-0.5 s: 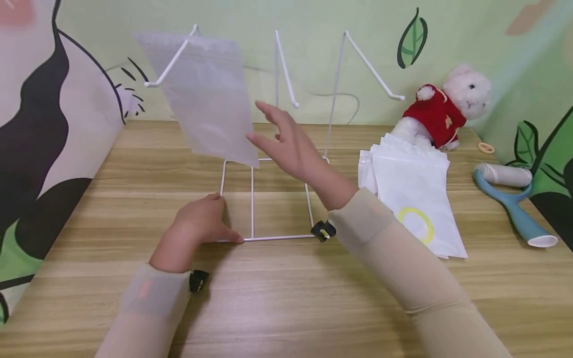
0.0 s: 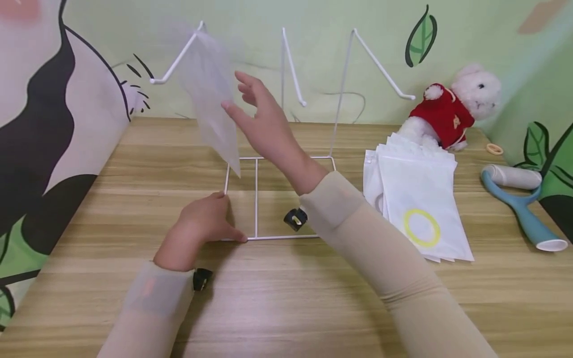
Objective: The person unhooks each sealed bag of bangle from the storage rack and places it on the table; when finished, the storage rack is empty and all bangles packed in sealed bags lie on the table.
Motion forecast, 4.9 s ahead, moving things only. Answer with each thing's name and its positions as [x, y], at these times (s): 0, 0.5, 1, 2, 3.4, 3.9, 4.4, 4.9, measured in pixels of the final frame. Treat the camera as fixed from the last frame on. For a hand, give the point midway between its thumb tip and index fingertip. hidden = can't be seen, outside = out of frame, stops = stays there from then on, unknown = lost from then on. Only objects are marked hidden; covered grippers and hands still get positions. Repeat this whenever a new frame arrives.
sealed bag with white bangle: [209, 97] [217, 95] [214, 95] [192, 137] [240, 147] [312, 162] [367, 171] [415, 180]
left hand: [238, 221] [237, 221] [237, 221] [241, 210] [241, 219] stops
right hand: [231, 94] [223, 86] [235, 82] [237, 116] [306, 126] [390, 134] [442, 141] [486, 149]

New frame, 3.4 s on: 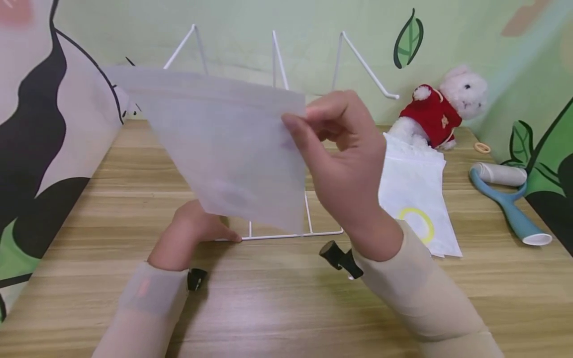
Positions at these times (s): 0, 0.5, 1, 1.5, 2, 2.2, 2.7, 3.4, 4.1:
sealed bag with white bangle: [231, 147] [301, 160] [355, 169] [401, 177] [435, 182] [441, 182] [447, 169] [439, 168] [429, 178]
right hand: [293, 126] [373, 132] [424, 139] [466, 146] [494, 148] [498, 149] [499, 141] [477, 135] [459, 146]

